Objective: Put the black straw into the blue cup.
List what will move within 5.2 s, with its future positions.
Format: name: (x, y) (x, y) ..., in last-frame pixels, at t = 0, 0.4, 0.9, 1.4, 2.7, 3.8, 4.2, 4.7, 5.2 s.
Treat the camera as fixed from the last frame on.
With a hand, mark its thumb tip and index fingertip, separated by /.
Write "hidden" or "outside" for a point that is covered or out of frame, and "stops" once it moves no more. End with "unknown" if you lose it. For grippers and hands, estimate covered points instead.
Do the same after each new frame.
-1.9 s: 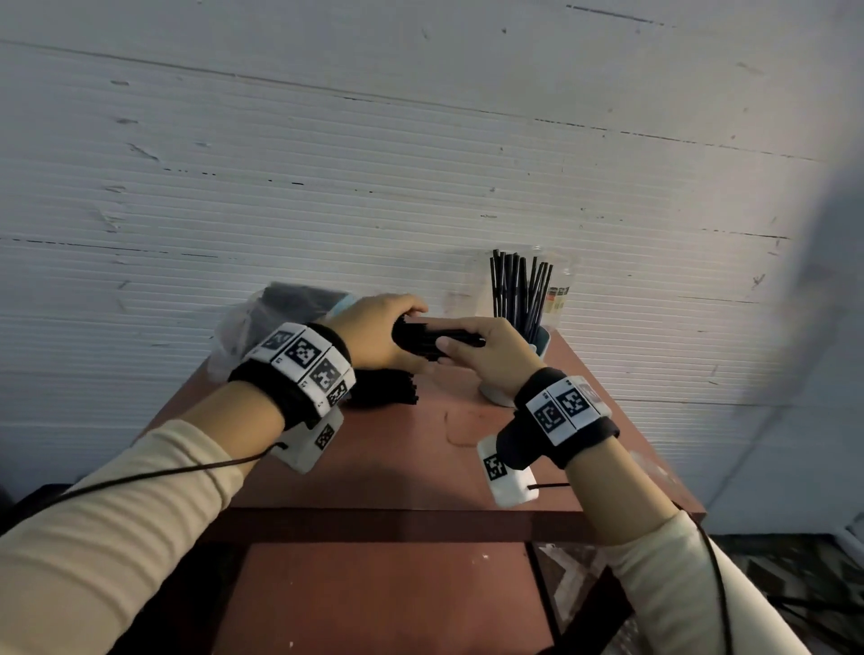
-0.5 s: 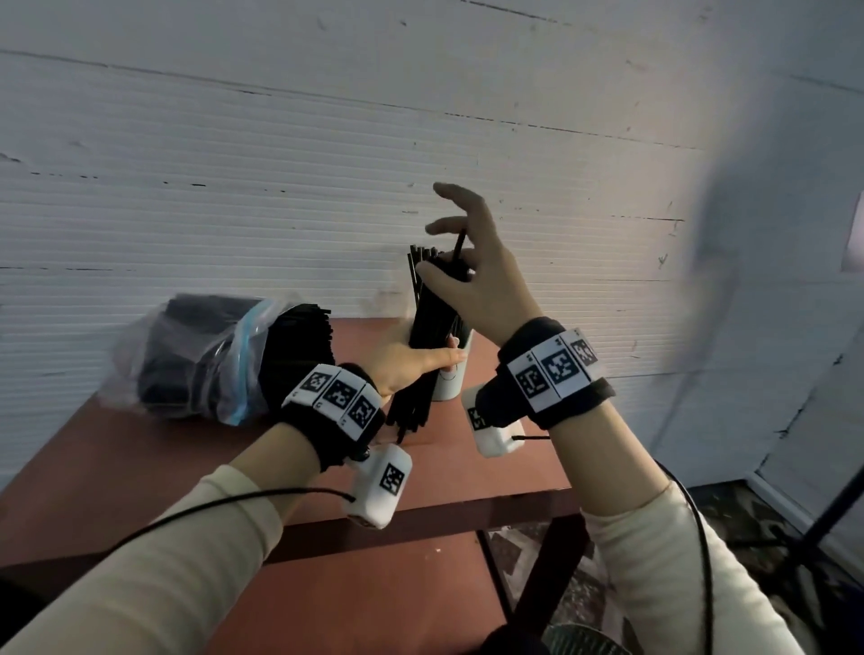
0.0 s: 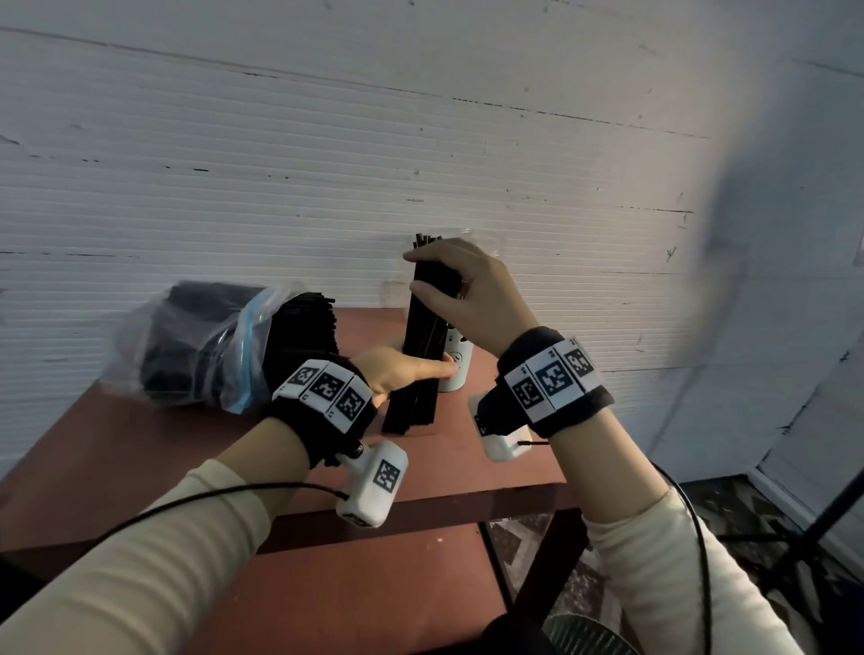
bundle of black straws: (424, 338) (436, 332) (514, 239) (467, 258) (458, 285) hidden hidden hidden hidden
bundle of black straws: hidden hidden hidden hidden hidden hidden (294, 328) (310, 317) (346, 323)
left hand: (464, 365)/(451, 378) (483, 360)/(468, 373) (493, 334)/(423, 260) (475, 349)/(452, 318) (483, 350)/(434, 304) (256, 329)/(265, 304) (251, 310)/(262, 288) (245, 313)/(265, 291) (335, 336)/(340, 319)
right hand: (416, 280)/(407, 250) (424, 321)/(435, 277) (485, 219)/(492, 225) (443, 257)/(466, 263) (463, 220)/(462, 197) (292, 373)/(261, 340) (284, 342)/(268, 323) (303, 318)/(288, 306) (354, 316)/(339, 305)

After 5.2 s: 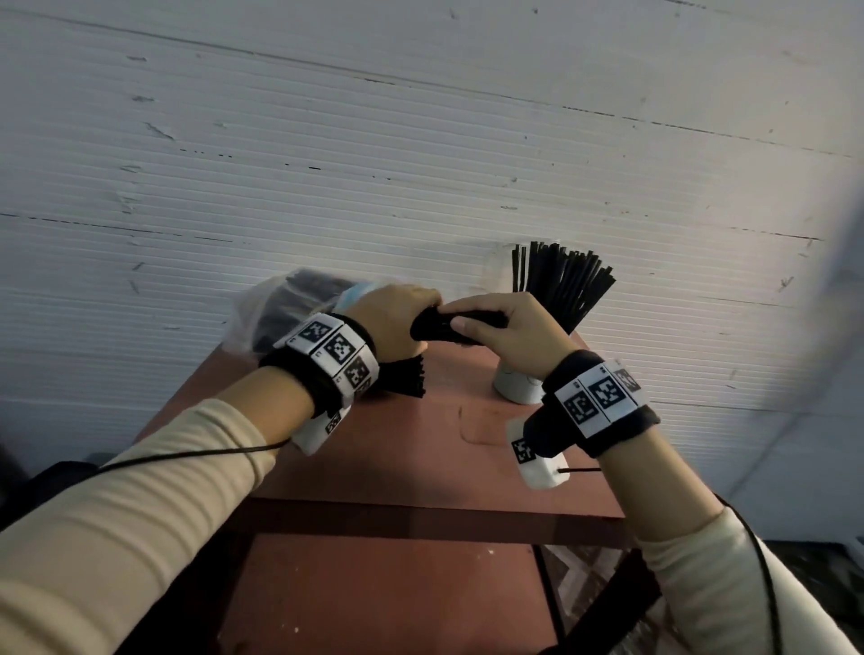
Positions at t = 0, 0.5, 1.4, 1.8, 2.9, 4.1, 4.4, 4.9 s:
bundle of black straws: (443, 325) (527, 271) (502, 345) (545, 355) (572, 272) hidden hidden hidden
left hand: (430, 337)/(435, 321) (562, 288)/(538, 296) (537, 357)/(525, 379) (582, 404)/(564, 408) (559, 357)/(542, 309) (575, 358)/(533, 319) (509, 331)/(500, 291) (379, 319)/(374, 290)
right hand: (455, 320)/(440, 308) (576, 188)/(585, 146) (504, 303)/(543, 212) (519, 341)/(520, 333) (538, 259)/(565, 261) (561, 259)/(559, 233) (542, 260)/(528, 237) (378, 361)/(378, 332)

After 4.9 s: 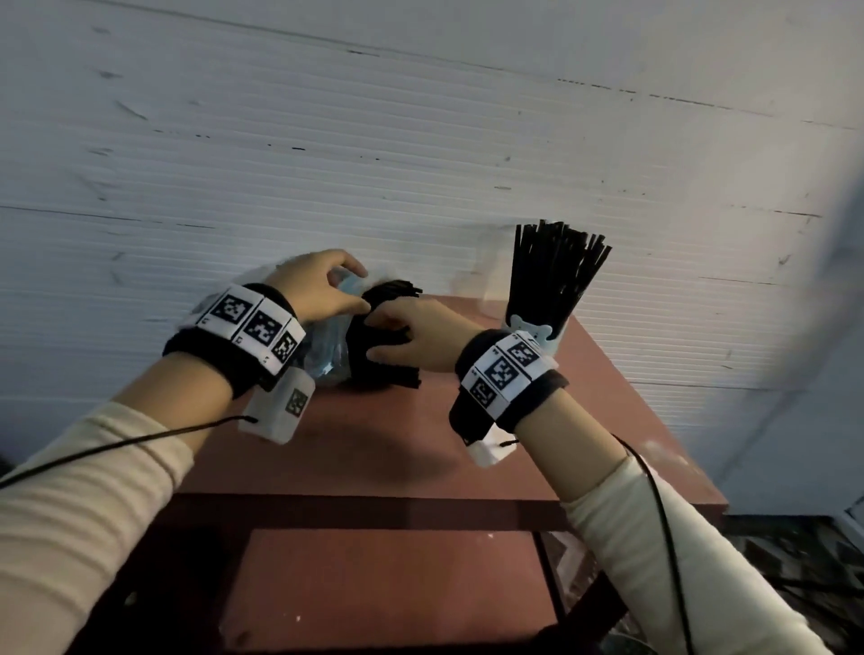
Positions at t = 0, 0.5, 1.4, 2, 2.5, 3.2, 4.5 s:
bundle of black straws: hidden hidden (365, 312) (372, 336) (368, 333) (449, 322) (532, 338)
left hand: (371, 305)/(366, 276) (332, 305)/(354, 279) (326, 298)/(351, 275) (338, 316)/(362, 291) (340, 310)/(359, 289) (448, 341)/(427, 331) (574, 365)/(546, 377)
right hand: (371, 349)/(371, 320) (364, 362)/(338, 329) (355, 315)/(344, 295) (353, 361)/(348, 318) (356, 343)/(340, 326) (462, 339)/(440, 313) (512, 308)/(532, 256)

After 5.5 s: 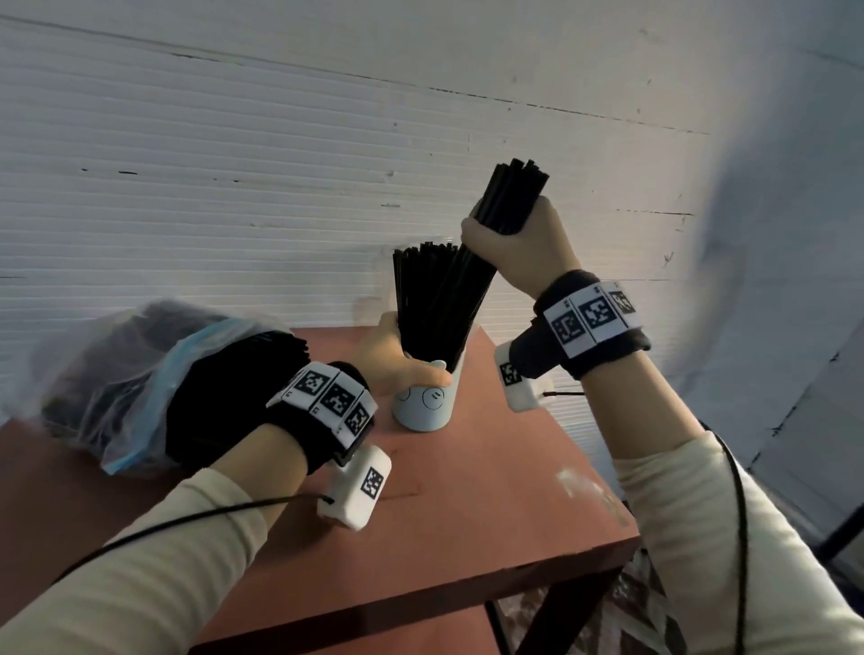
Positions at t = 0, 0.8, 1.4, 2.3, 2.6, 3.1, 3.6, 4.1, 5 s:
bundle of black straws: hidden hidden hidden (198, 399) (189, 403) (212, 379) (276, 377) (330, 318) (213, 324)
single black straw: hidden hidden hidden hidden hidden hidden (262, 459) (262, 459) (253, 564)
left hand: (454, 379)/(421, 329) (460, 380)/(424, 320) (452, 377)/(403, 319) (170, 371)/(168, 349) (154, 359)/(154, 342) (158, 362)/(169, 340) (279, 407)/(276, 364) (382, 312)/(363, 328) (267, 293)/(269, 303)
right hand: (466, 225)/(477, 239) (422, 267)/(411, 249) (416, 252)/(415, 212) (174, 422)/(186, 386) (180, 418)/(157, 391) (212, 397)/(185, 380) (275, 410)/(246, 389) (328, 257)/(294, 200) (226, 555)/(223, 541)

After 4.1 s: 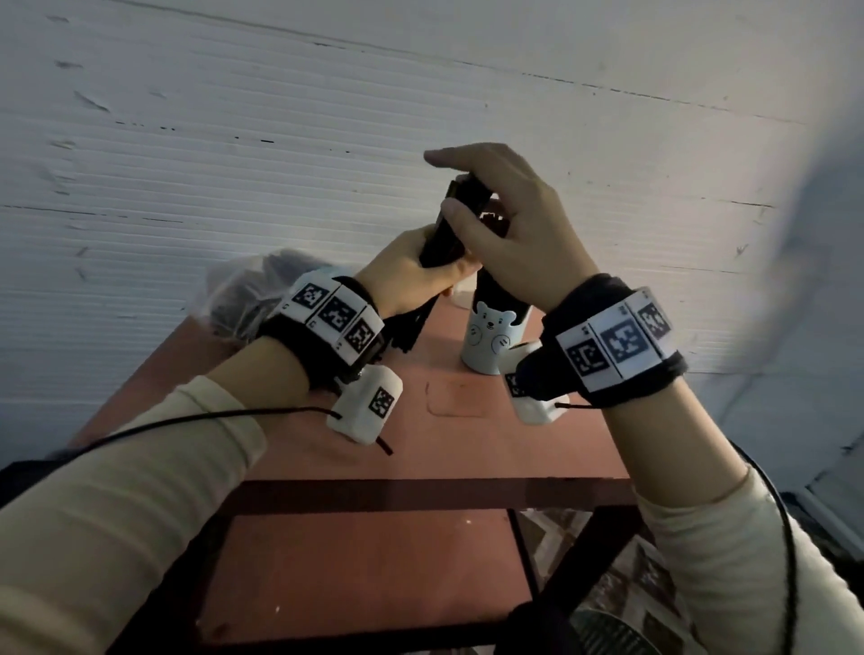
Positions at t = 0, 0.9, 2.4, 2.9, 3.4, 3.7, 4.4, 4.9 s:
bundle of black straws: (443, 254) (352, 254) (453, 319) (494, 320) (580, 205) (568, 207) (539, 224) (547, 227)
single black straw: (381, 443) (363, 436) hidden hidden hidden hidden hidden hidden
left hand: (477, 257)/(462, 267) (394, 233)/(391, 243) (496, 342)/(484, 350) (526, 355)/(510, 369) (530, 324)/(465, 238) (521, 330)/(512, 291) (516, 343)/(506, 297) (537, 321)/(502, 284)
right hand: (455, 202)/(436, 158) (347, 425)/(340, 420) (445, 254)/(438, 239) (464, 309)/(468, 273) (551, 177)/(560, 185) (543, 181)/(556, 189) (507, 208)/(536, 225) (516, 211)/(541, 232)

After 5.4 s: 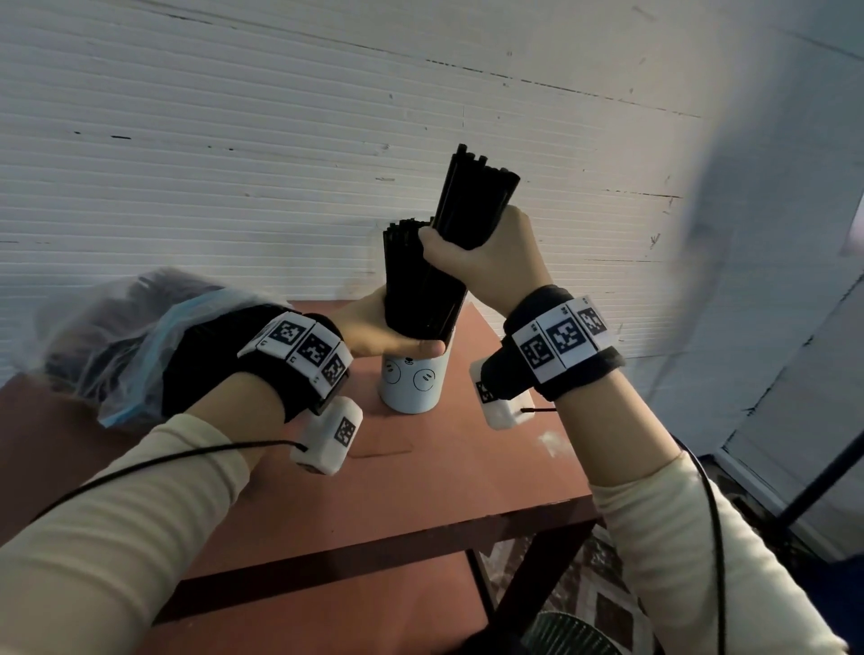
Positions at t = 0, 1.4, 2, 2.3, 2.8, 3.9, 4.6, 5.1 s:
left hand: (457, 347)/(428, 307) (432, 367)/(415, 304) (409, 365)/(405, 316) (427, 360)/(399, 311) (414, 362)/(391, 307) stops
right hand: (423, 227)/(461, 252) (430, 261)/(434, 232) (424, 260)/(417, 239) (427, 241)/(421, 215) (425, 193)/(421, 158) (421, 228)/(408, 219) (418, 218)/(421, 176) (413, 217)/(416, 191)

